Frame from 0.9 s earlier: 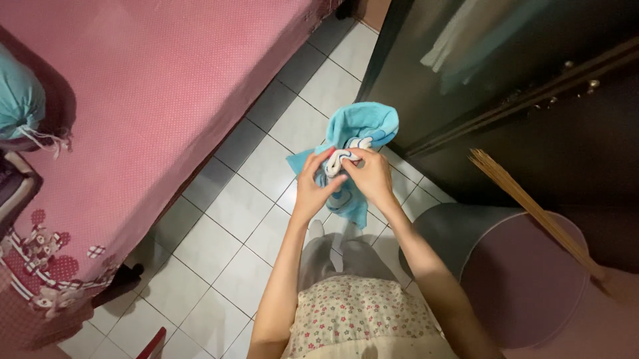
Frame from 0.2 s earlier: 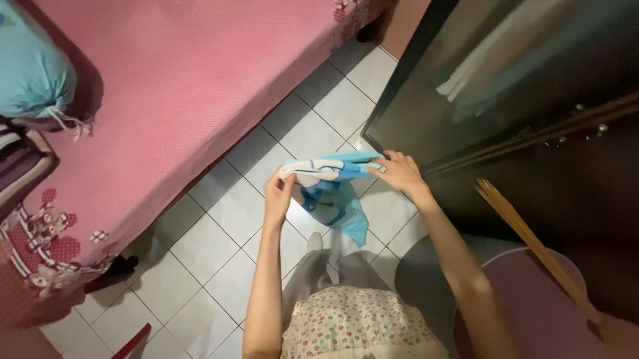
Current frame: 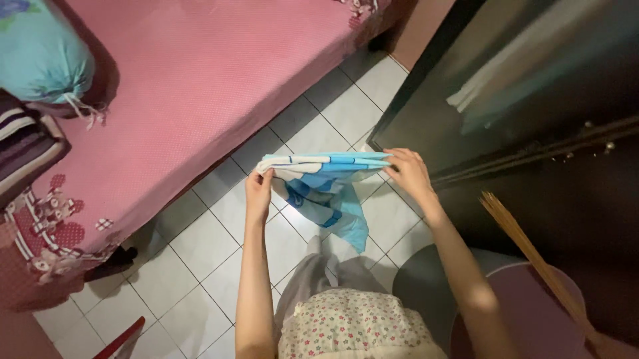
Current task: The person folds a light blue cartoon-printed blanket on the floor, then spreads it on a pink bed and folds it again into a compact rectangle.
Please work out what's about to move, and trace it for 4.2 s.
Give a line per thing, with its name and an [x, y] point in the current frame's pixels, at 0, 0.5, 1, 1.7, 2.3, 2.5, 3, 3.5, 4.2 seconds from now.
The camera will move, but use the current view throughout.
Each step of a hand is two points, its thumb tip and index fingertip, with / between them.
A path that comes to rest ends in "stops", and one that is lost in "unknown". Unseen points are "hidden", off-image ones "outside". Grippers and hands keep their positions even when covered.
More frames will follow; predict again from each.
light blue Doraemon blanket: [326, 187] [301, 159] [261, 147] [226, 75] [198, 36] [202, 46] [219, 76] [214, 57] [203, 41]
left hand: [273, 168]/[273, 159] [218, 132]/[216, 120] [176, 128]/[171, 122] [141, 59]/[140, 58] [127, 34]/[128, 35] [140, 42]/[141, 44] [171, 73]/[168, 74] [163, 44]/[167, 52] [145, 4]/[165, 10]
right hand: [384, 169]/[384, 164] [384, 103]/[382, 90] [334, 85]/[329, 71] outside outside outside [215, 11]/[216, 9] [181, 69]/[192, 58] [210, 88]/[219, 97]

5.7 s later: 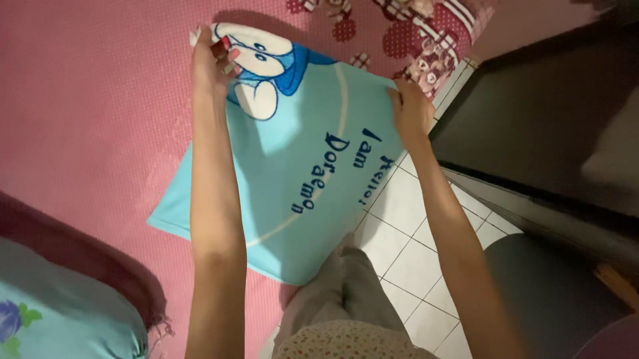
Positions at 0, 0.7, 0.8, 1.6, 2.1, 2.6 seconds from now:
light blue Doraemon blanket: [295, 160] [289, 150] [287, 151] [294, 151] [283, 150] [279, 178]
left hand: [203, 26]/[222, 39] [276, 63]/[259, 40] [268, 79]/[248, 60] [176, 214]/[174, 216] [235, 232]/[237, 235] [288, 256]/[288, 251]
right hand: [392, 87]/[397, 99] [379, 83]/[383, 84] [376, 85]/[387, 82] [265, 154]/[259, 135] [291, 199]/[287, 190] [322, 253]/[308, 265]

